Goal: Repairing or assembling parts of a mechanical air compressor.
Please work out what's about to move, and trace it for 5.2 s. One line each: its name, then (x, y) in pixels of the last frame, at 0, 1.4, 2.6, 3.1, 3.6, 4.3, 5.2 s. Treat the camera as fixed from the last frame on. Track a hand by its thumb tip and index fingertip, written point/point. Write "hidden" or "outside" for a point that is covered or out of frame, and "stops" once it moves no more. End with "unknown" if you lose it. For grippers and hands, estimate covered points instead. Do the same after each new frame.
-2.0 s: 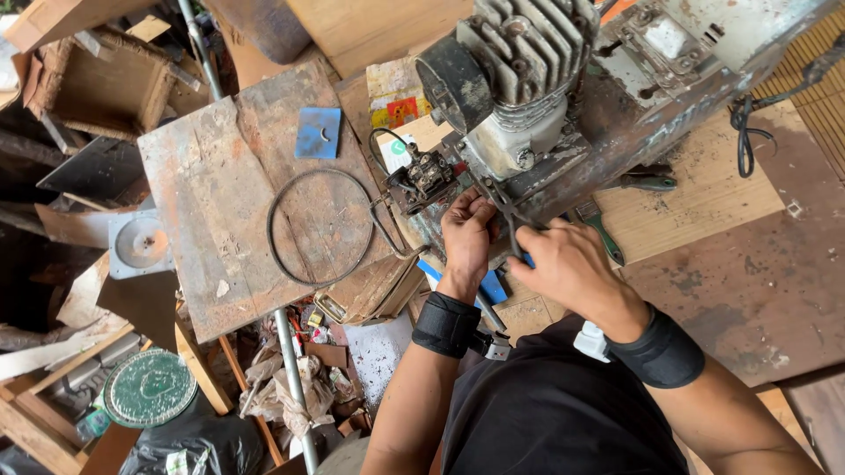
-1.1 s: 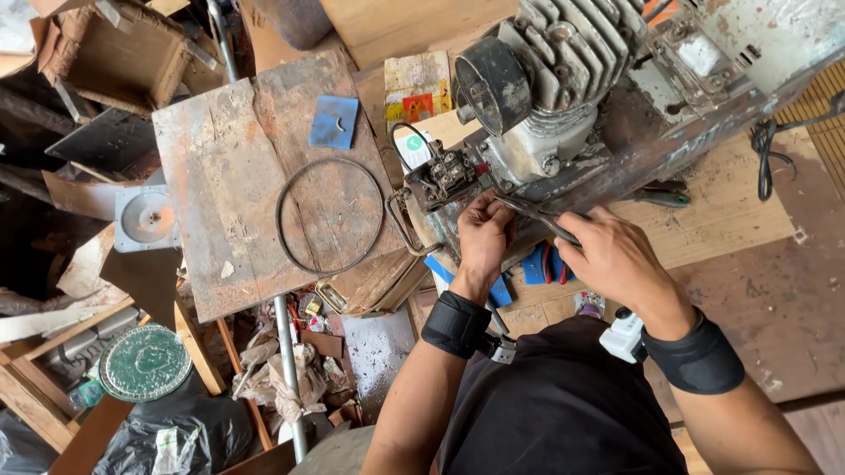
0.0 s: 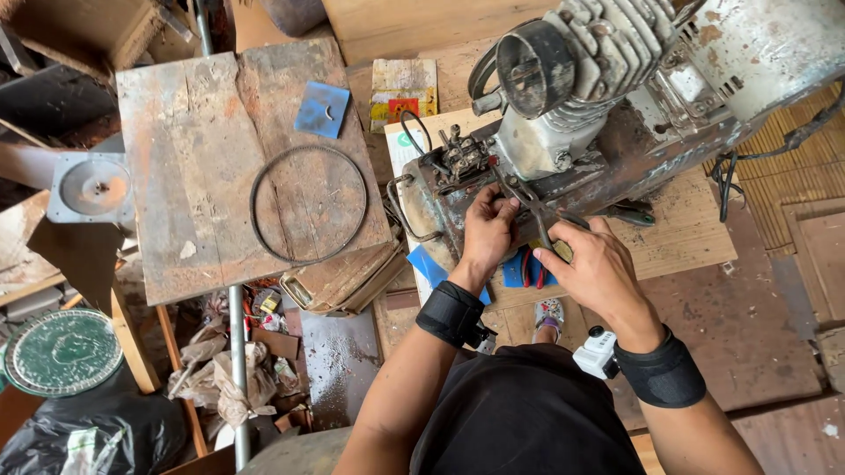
dark metal long-nose pliers: (536, 208) (551, 213) (561, 221) (561, 232) (656, 274) (659, 217) (682, 258)
green-handled paintbrush: (589, 254) (589, 254) (589, 254) (589, 254) (589, 254) (589, 254) (722, 232)
left hand: (516, 199)/(514, 185) (532, 207)/(526, 192) (537, 211)/(528, 194) (536, 214)/(528, 198) (521, 201)/(516, 182) (510, 204)/(520, 227) (516, 230)/(508, 213)
right hand: (538, 254)/(553, 244) (568, 249)/(578, 243) (574, 254)/(586, 245) (566, 261)/(580, 256) (671, 298)/(679, 289) (647, 239)/(657, 226) (744, 255)/(756, 241)

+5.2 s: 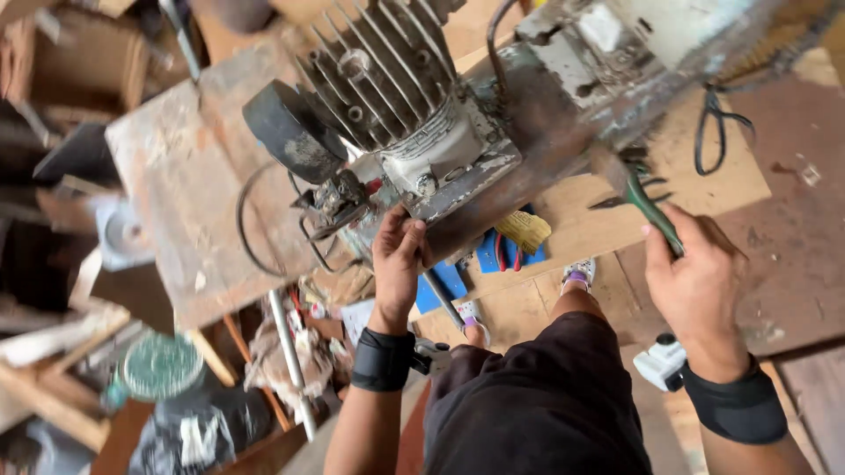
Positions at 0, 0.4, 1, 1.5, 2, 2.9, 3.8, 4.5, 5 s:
green-handled paintbrush: (639, 198) (460, 300) (457, 297) (429, 284) (464, 244) (422, 255) (397, 249) (415, 227) (371, 257)
left hand: (418, 223)/(414, 205) (406, 253)/(406, 225) (360, 272)/(337, 241) (378, 289)/(336, 252) (376, 295)/(341, 260) (372, 299)/(357, 273) (392, 274)/(363, 238) (392, 271)/(380, 248) (389, 274)/(378, 247)
right hand: (652, 226)/(666, 208) (472, 324)/(472, 299) (475, 320)/(471, 293) (427, 319)/(414, 293) (456, 275)/(443, 255) (419, 285)/(409, 263) (407, 289)/(404, 268) (420, 269)/(423, 249) (383, 313)/(370, 288)

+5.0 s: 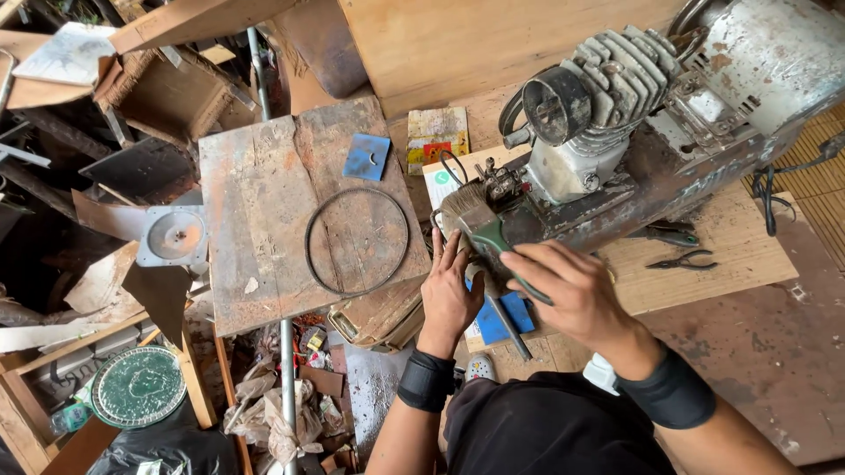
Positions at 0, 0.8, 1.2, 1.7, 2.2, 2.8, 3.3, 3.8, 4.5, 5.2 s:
green-handled paintbrush: (494, 240) (617, 259) (589, 260) (780, 194) (725, 200) (691, 200) (707, 195) (712, 198) (703, 190) (643, 223)
left hand: (478, 276)/(470, 250) (475, 273)/(468, 250) (471, 272)/(464, 249) (451, 255)/(441, 249) (451, 263)/(422, 242) (432, 261)/(393, 230) (430, 263)/(387, 235) (427, 265)/(388, 245) (423, 263)/(389, 236) (434, 266)/(396, 240)
right hand: (509, 285)/(507, 257) (623, 267)/(627, 257) (605, 277)/(601, 258) (790, 201)/(794, 192) (724, 204)/(724, 200) (688, 230)/(687, 208) (710, 216)/(698, 200) (708, 204)/(715, 194) (688, 213)/(700, 195) (657, 239)/(642, 225)

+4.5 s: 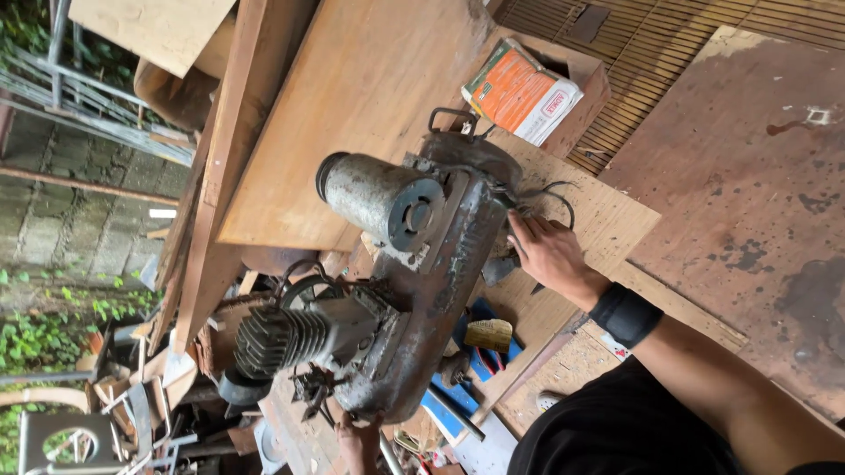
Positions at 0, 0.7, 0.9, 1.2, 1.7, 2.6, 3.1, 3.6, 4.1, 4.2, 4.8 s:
green-handled paintbrush: (507, 207) (465, 300) (511, 228) (485, 302) (515, 235) (480, 284) (400, 431) (545, 354) (523, 360) (500, 341) (516, 318)
left hand: (382, 412)/(351, 411) (382, 418)/(350, 417) (384, 418)/(363, 419) (380, 417)/(358, 417) (378, 417)/(352, 416) (379, 421)/(339, 424) (371, 428)/(340, 430) (380, 425)/(342, 423) (378, 434)/(343, 432) (378, 424)/(342, 424) (367, 401)/(340, 399)
right hand: (510, 240)/(509, 212) (479, 310)/(470, 296) (511, 253)/(505, 237) (493, 315)/(485, 300) (513, 244)/(512, 230) (477, 306)/(472, 291) (402, 457)/(397, 444) (534, 382)/(538, 365) (522, 394)/(517, 378) (505, 369)/(494, 357) (518, 276)/(505, 265)

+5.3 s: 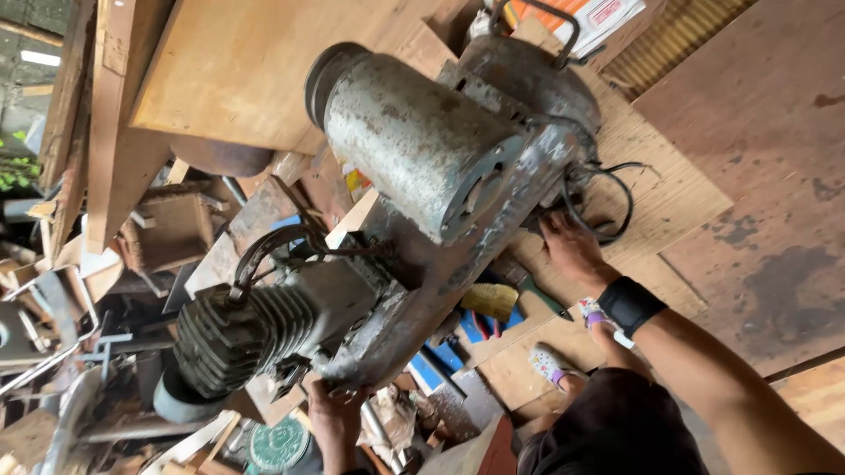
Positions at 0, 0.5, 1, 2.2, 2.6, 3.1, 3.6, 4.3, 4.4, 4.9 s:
metal scraper with dark handle: (544, 222) (541, 272) (488, 326) (448, 349) (449, 347) (452, 360) (450, 355) (457, 350) stops
left hand: (368, 383)/(336, 383) (364, 399)/(330, 400) (351, 413)/(315, 413) (366, 398)/(339, 393) stops
right hand: (545, 243)/(541, 218) (546, 297)/(547, 273) (492, 361)/(487, 338) (444, 375)/(444, 353) (439, 379)/(440, 358) (447, 390)/(448, 371) (447, 387)/(451, 366) (455, 381)/(456, 362) (450, 382)/(451, 365) (452, 380)/(458, 358)

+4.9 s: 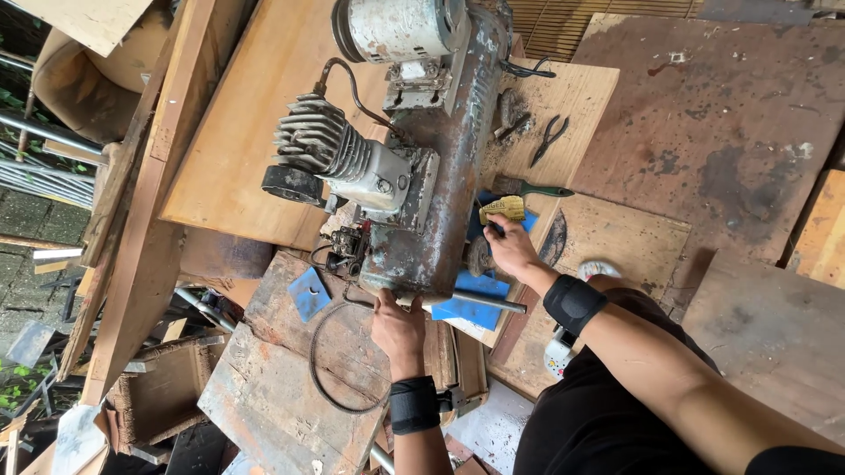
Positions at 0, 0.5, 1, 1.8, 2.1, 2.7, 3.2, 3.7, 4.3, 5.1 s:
metal scraper with dark handle: (486, 219) (486, 200) (499, 161) (494, 148) (489, 153) (492, 142) (489, 134) (488, 145) (488, 134) (490, 211)
left hand: (418, 297)/(389, 296) (417, 299)/(389, 300) (413, 298)/(392, 303) (412, 303)/(390, 307) (414, 304)/(390, 308) (414, 307)/(390, 314) (416, 309)/(392, 312) (414, 307)/(389, 309) (411, 303)/(388, 307) (413, 311)/(386, 314)
right hand: (487, 232)/(486, 220) (486, 211)/(484, 201) (497, 170)/(495, 161) (499, 189)/(501, 155) (495, 181)/(495, 161) (502, 166)/(497, 151) (497, 158)/(492, 144) (497, 165)/(492, 151) (498, 158)/(497, 139) (492, 238)/(494, 207)

